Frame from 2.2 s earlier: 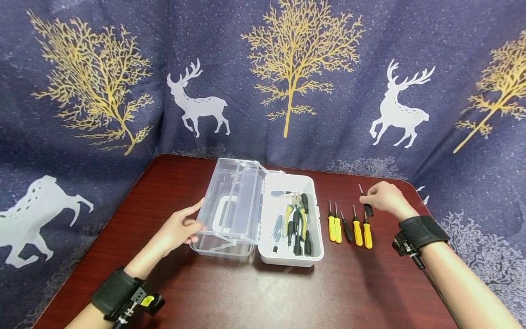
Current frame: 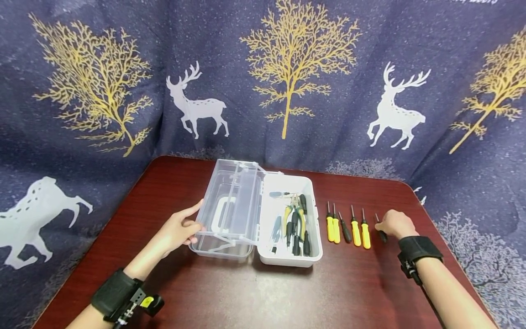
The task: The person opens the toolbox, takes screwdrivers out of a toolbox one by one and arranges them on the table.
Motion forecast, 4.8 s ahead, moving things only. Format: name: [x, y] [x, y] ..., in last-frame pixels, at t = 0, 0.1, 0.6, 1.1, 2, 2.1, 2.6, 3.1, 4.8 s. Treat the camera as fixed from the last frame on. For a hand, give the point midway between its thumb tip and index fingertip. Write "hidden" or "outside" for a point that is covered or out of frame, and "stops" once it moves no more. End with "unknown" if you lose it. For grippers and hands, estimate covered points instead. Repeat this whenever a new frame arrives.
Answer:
left hand: [199, 213] [199, 213] [199, 213] [199, 213] [199, 213] [199, 213] [199, 213] [199, 213] [209, 205]
right hand: [382, 230] [381, 232] [380, 233] [380, 230] [354, 216] [348, 216] [322, 216] [314, 221] [313, 220]

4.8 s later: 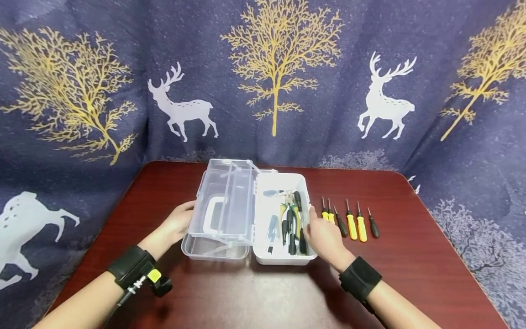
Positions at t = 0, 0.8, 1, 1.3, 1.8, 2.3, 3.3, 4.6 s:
white plastic toolbox with clear lid: [265, 217] [264, 214] [264, 214] [266, 212] [269, 212] [274, 211] [278, 211] [284, 213]
left hand: [201, 208] [195, 208] [196, 203] [206, 192] [211, 187] [229, 182] [243, 184] [267, 190]
right hand: [308, 217] [309, 217] [309, 217] [310, 214] [311, 219] [313, 223] [317, 236] [316, 240]

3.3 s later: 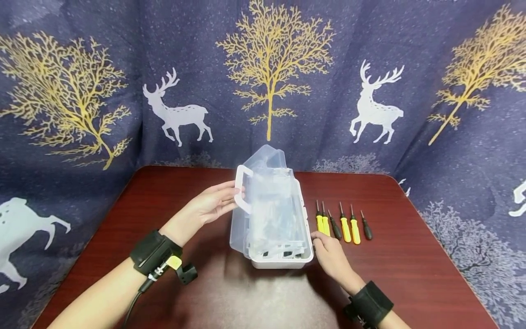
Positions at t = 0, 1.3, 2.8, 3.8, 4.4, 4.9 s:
left hand: [238, 188] [262, 194] [271, 196] [281, 193] [290, 197] [289, 210]

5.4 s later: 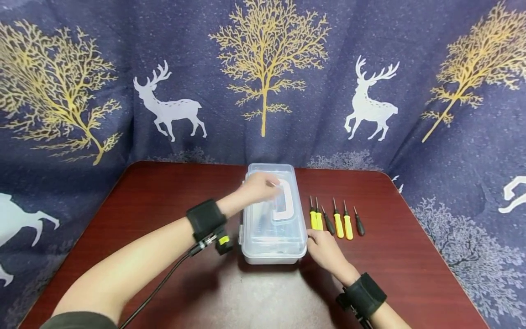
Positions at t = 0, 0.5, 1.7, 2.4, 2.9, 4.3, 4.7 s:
left hand: [276, 190] [243, 215] [250, 220] stops
right hand: [303, 237] [302, 228] [291, 194] [303, 196] [299, 196] [298, 209] [297, 209]

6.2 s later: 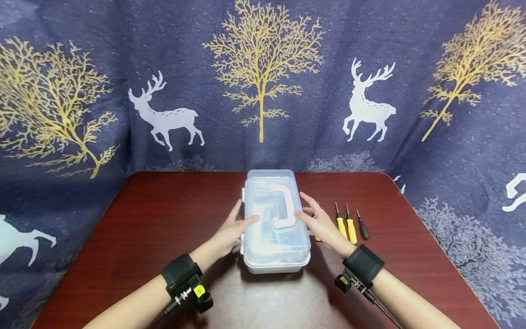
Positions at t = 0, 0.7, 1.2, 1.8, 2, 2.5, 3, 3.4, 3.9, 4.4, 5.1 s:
white plastic toolbox with clear lid: [275, 221] [275, 222] [275, 222] [262, 220] [255, 219] [239, 218] [217, 214] [200, 213] [182, 211] [169, 208] hidden
left hand: [248, 208] [251, 210] [251, 210] [238, 209] [232, 209] [213, 206] [192, 204] [173, 202] [153, 202] [140, 198] unknown
right hand: [299, 202] [296, 203] [296, 204] [284, 202] [277, 201] [259, 199] [238, 196] [221, 195] [202, 193] [190, 195] unknown

